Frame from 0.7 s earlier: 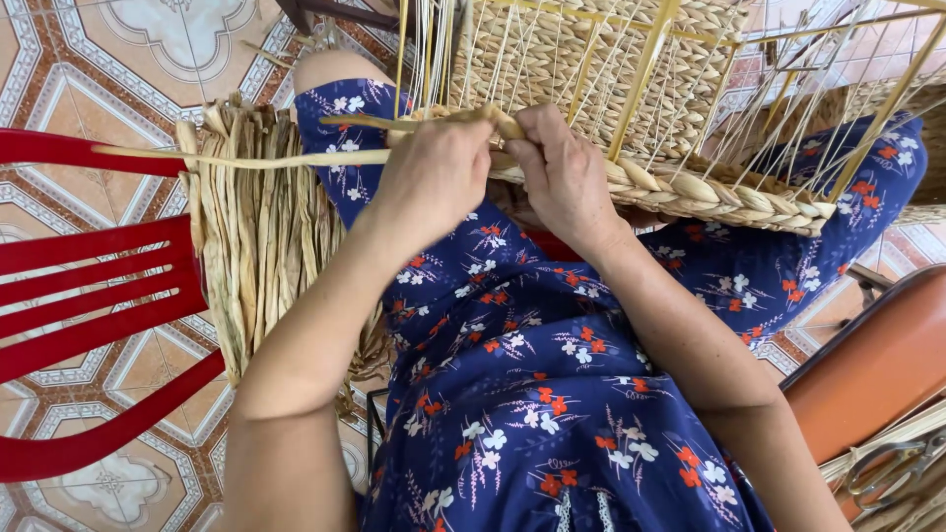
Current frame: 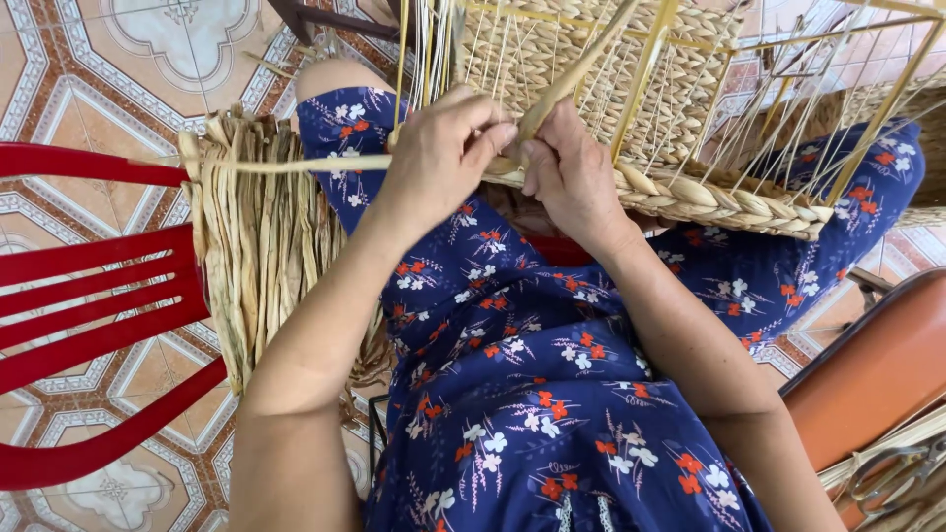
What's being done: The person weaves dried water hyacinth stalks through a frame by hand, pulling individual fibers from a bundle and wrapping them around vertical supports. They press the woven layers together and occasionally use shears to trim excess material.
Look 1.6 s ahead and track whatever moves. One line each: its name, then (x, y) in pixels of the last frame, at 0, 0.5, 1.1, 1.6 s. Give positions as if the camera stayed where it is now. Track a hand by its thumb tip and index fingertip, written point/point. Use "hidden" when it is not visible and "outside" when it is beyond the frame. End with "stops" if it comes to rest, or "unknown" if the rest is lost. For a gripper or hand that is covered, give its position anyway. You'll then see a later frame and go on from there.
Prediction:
long pale water hyacinth stalk: (318, 164) (304, 231) (383, 237) (415, 230)
short tan water hyacinth stalk: (576, 71) (470, 69) (453, 179) (425, 166)
left hand: (508, 139)/(506, 137) (471, 158)/(482, 130) (441, 186)/(418, 188) (358, 134)/(360, 113)
right hand: (528, 139)/(529, 130) (515, 153)/(505, 137) (508, 145)/(516, 133) (841, 152)/(858, 135)

